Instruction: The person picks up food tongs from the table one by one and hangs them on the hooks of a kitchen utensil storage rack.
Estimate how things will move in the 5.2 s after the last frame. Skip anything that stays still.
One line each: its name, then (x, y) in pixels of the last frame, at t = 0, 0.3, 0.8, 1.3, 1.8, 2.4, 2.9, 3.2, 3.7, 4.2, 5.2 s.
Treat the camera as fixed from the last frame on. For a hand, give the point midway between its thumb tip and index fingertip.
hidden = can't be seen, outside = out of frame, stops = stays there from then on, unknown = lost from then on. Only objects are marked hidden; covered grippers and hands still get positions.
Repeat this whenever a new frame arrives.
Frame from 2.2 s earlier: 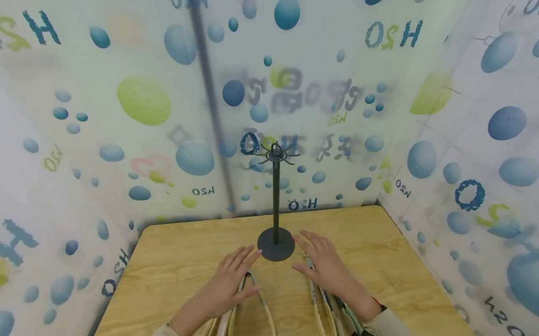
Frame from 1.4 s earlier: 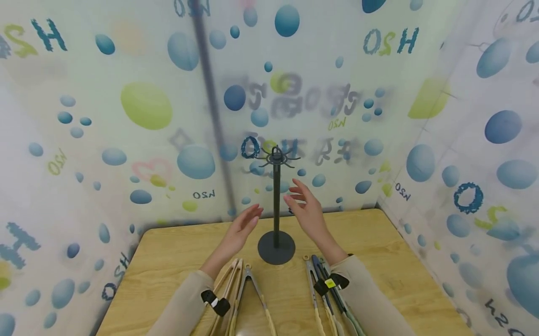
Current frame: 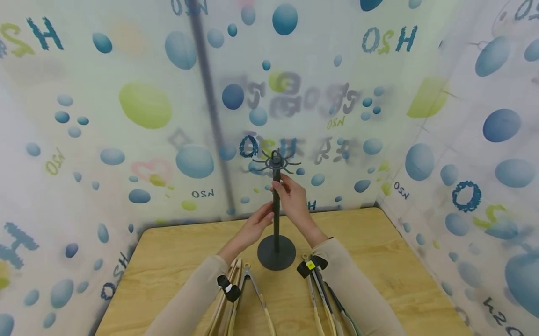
black utensil rack with hooks: (276, 210) (278, 216) (281, 225) stops
pale pink plastic tongs: (221, 302) (221, 302) (221, 302) (221, 302) (221, 302) (221, 302) (221, 302) (221, 302) (221, 302) (194, 330) (183, 335)
left hand: (270, 205) (271, 212) (275, 221) (270, 218) (240, 223) (217, 256) (213, 269) (211, 272) (206, 284) (207, 290) (198, 282)
right hand: (267, 178) (269, 183) (272, 191) (284, 186) (282, 171) (272, 170) (272, 174) (272, 175) (274, 174) stops

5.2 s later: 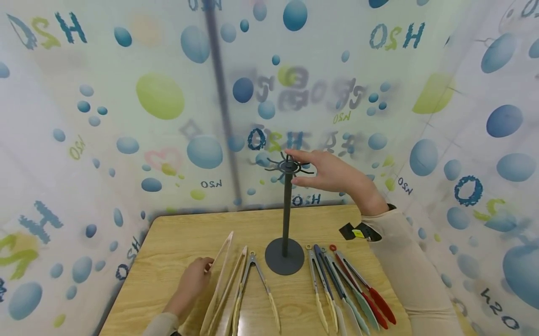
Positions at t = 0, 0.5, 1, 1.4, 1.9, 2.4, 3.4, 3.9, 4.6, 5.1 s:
pale pink plastic tongs: (213, 278) (207, 263) (213, 244) (221, 237) (229, 225) (240, 211) (254, 201) (260, 201) (267, 202) (271, 203)
left hand: (207, 267) (203, 250) (205, 234) (212, 227) (219, 218) (230, 207) (244, 199) (250, 199) (255, 201) (259, 203)

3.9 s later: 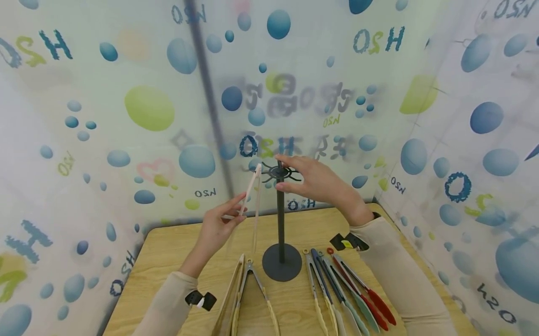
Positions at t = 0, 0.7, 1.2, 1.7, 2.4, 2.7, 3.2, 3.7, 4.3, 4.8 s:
pale pink plastic tongs: (248, 207) (256, 208) (261, 208) (263, 208) (264, 208) (264, 208) (264, 207) (265, 207) (264, 202) (264, 202)
left hand: (241, 205) (247, 207) (251, 209) (254, 209) (256, 210) (256, 211) (257, 212) (255, 217) (238, 246) (225, 278)

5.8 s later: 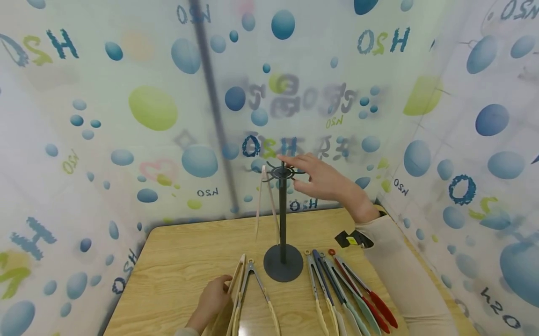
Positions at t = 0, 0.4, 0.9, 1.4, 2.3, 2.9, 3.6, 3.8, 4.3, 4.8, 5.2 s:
cream plastic tongs: (232, 298) (231, 297) (228, 296) (226, 294) (221, 271) (224, 245) (237, 220) (240, 216) (250, 210) (256, 209) (260, 208)
left hand: (224, 287) (222, 287) (219, 286) (217, 283) (215, 257) (218, 236) (231, 218) (233, 214) (242, 211) (248, 213) (251, 212)

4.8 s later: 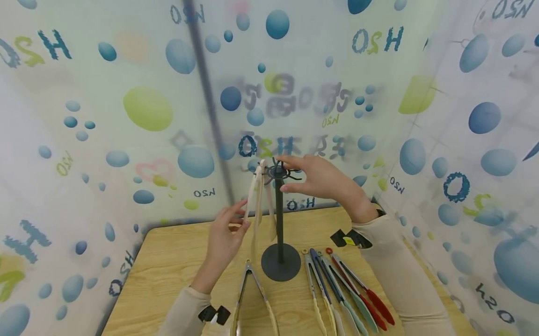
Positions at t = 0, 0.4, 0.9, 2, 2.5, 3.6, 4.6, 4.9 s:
cream plastic tongs: (252, 209) (256, 208) (260, 207) (264, 204) stops
left hand: (244, 213) (248, 212) (252, 216) (257, 219) (250, 224) (245, 271) (241, 280) (240, 280)

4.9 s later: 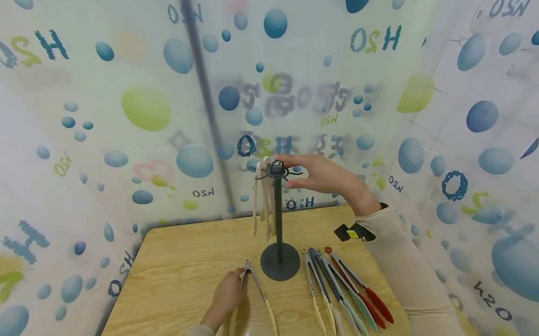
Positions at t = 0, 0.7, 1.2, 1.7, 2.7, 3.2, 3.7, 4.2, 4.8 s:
steel tongs with cream tips: (253, 299) (253, 298) (248, 298) (251, 299) (251, 299) (248, 278) (240, 237) (244, 222) (247, 220)
left hand: (239, 280) (236, 282) (235, 280) (251, 285) (250, 285) (249, 262) (237, 230) (239, 219) (245, 217)

